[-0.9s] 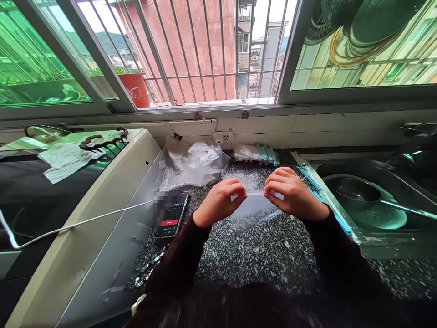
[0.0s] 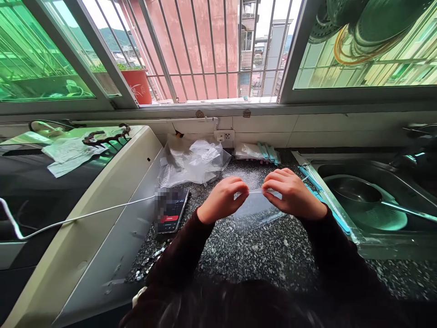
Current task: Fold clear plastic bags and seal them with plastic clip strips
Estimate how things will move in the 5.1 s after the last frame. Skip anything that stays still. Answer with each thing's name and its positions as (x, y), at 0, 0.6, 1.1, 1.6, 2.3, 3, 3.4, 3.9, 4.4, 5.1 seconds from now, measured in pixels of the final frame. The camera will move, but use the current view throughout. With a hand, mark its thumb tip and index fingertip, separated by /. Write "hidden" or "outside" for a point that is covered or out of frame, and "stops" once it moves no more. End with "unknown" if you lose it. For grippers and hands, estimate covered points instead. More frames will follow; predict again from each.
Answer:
clear zip plastic bag: (255, 207) (255, 206) (254, 202) (249, 192) (270, 168) (255, 165) (251, 168) (260, 176) (262, 196) (259, 209)
left hand: (248, 192)/(247, 196) (245, 190)/(245, 195) (243, 186)/(242, 190) (236, 173)/(232, 178) (242, 177)/(239, 180) (229, 172)/(227, 165) (223, 167)/(224, 166) (232, 176)/(231, 178) (243, 205)/(242, 207) (257, 204)/(253, 210)
right hand: (263, 191)/(264, 193) (262, 191)/(264, 191) (266, 185)/(268, 191) (271, 189)/(275, 192) (301, 154)/(304, 157) (286, 164)/(289, 149) (280, 170)/(277, 164) (290, 161)/(290, 164) (274, 174)/(275, 177) (264, 182)/(268, 184)

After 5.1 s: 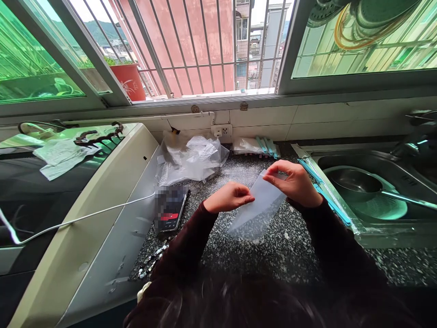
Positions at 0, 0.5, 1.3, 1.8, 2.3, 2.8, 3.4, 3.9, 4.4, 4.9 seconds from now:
clear zip plastic bag: (258, 204) (248, 200) (243, 194) (247, 193) (244, 184) (238, 179) (224, 168) (218, 164) (253, 198) (243, 188)
left hand: (257, 199)/(253, 205) (251, 183)/(248, 191) (241, 175)/(235, 181) (235, 173)/(232, 177) (228, 167)/(227, 172) (221, 163)/(221, 167) (197, 153)/(197, 156) (185, 150)/(187, 153) (245, 177)/(244, 180) (238, 170)/(240, 169)
right hand: (263, 176)/(267, 178) (266, 177)/(268, 181) (262, 178)/(266, 182) (264, 173)/(269, 178) (256, 176)/(258, 181) (254, 180)/(256, 184) (251, 187)/(254, 191) (255, 186)/(259, 192) (259, 179)/(261, 181) (265, 177)/(262, 176)

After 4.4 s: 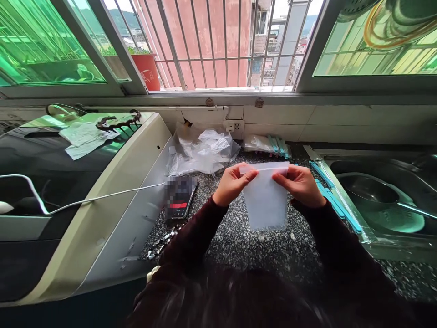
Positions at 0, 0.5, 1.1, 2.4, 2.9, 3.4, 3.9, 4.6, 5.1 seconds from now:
clear zip plastic bag: (266, 195) (254, 184) (237, 212) (237, 226) (237, 227) (239, 230) (241, 230) (237, 232) (237, 231)
blue plastic clip strip: hidden (327, 175) (321, 173) (248, 195) (250, 197) (250, 198) (251, 195) (250, 198) (248, 198)
left hand: (260, 173)/(257, 177) (252, 166)/(253, 166) (233, 188)/(234, 184) (240, 195)/(239, 198) (242, 192)/(239, 197) (245, 195)/(241, 199) (243, 203)/(243, 199) (240, 189)/(239, 198) (237, 189)/(238, 201)
right hand: (273, 176)/(273, 179) (278, 175)/(274, 175) (324, 181)/(328, 181) (263, 198)/(265, 207) (266, 194)/(265, 203) (261, 204)/(259, 200) (264, 201)/(260, 200) (260, 204)/(257, 201) (260, 204)/(259, 204)

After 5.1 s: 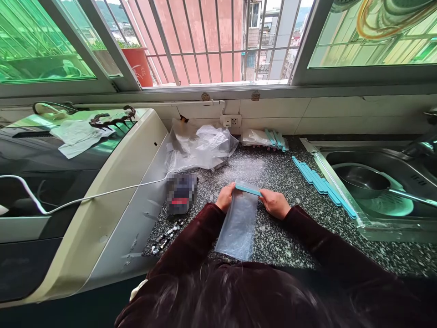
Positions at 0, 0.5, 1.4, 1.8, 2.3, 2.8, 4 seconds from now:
clear zip plastic bag: (238, 222) (240, 222) (241, 219) (241, 218) (241, 214) (239, 213) (246, 214)
blue plastic clip strip: (249, 190) (250, 190) (252, 186) (255, 187) (271, 183) stops
left hand: (237, 182)/(239, 193) (237, 180)/(237, 191) (236, 179)/(236, 189) (234, 177)/(236, 189) (230, 174)/(234, 186) (227, 173)/(231, 185) (244, 187)/(245, 186)
right hand: (259, 196)/(258, 196) (261, 195)/(258, 194) (266, 190)/(262, 189) (270, 188)/(265, 186) (275, 184)/(272, 182) (275, 183)/(273, 181) (270, 186)/(270, 185)

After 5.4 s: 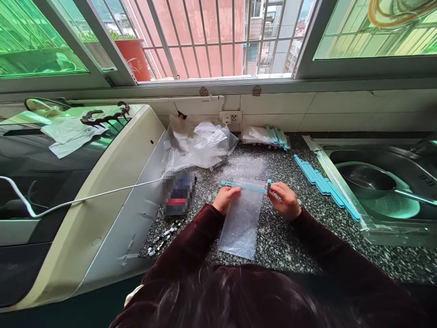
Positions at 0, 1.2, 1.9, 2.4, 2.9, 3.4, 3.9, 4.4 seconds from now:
clear zip plastic bag: (242, 218) (245, 221) (249, 218) (253, 224) (254, 217) (256, 200) (256, 204) (246, 214)
blue plastic clip strip: (249, 188) (243, 187) (252, 187) (252, 191) (257, 186) (267, 174) (265, 177) (245, 184)
left hand: (242, 188)/(238, 194) (244, 191)/(240, 195) (240, 184)/(237, 188) (244, 190)/(242, 193) (246, 193)/(243, 197) (250, 198)/(245, 206) (253, 202)/(248, 204) (241, 186)/(240, 193)
right hand: (268, 192)/(263, 187) (265, 193)/(255, 187) (264, 192)/(263, 178) (262, 193)/(264, 195) (267, 190)/(268, 191) (277, 180)/(278, 182) (274, 182)/(275, 183) (256, 196)/(257, 196)

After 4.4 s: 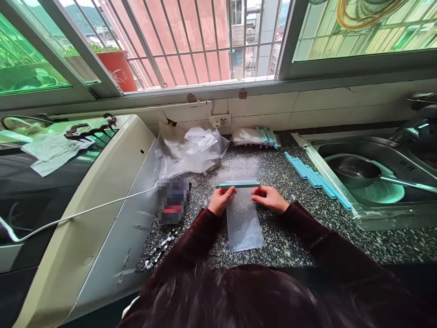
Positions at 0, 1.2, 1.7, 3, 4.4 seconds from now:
clear zip plastic bag: (243, 215) (250, 171) (258, 134) stops
blue plastic clip strip: (238, 185) (259, 151) (277, 127) (273, 137) (273, 137)
large crinkled clear plastic bag: (199, 149) (199, 149) (199, 149) (203, 146) (218, 141)
left hand: (235, 187)/(235, 195) (252, 165)/(249, 167) (244, 134)/(242, 135) (206, 146)/(205, 140) (213, 163)/(211, 152)
right hand: (251, 196)/(253, 196) (269, 160)/(268, 160) (279, 139)/(279, 140) (217, 128)/(218, 129) (212, 118)/(212, 120)

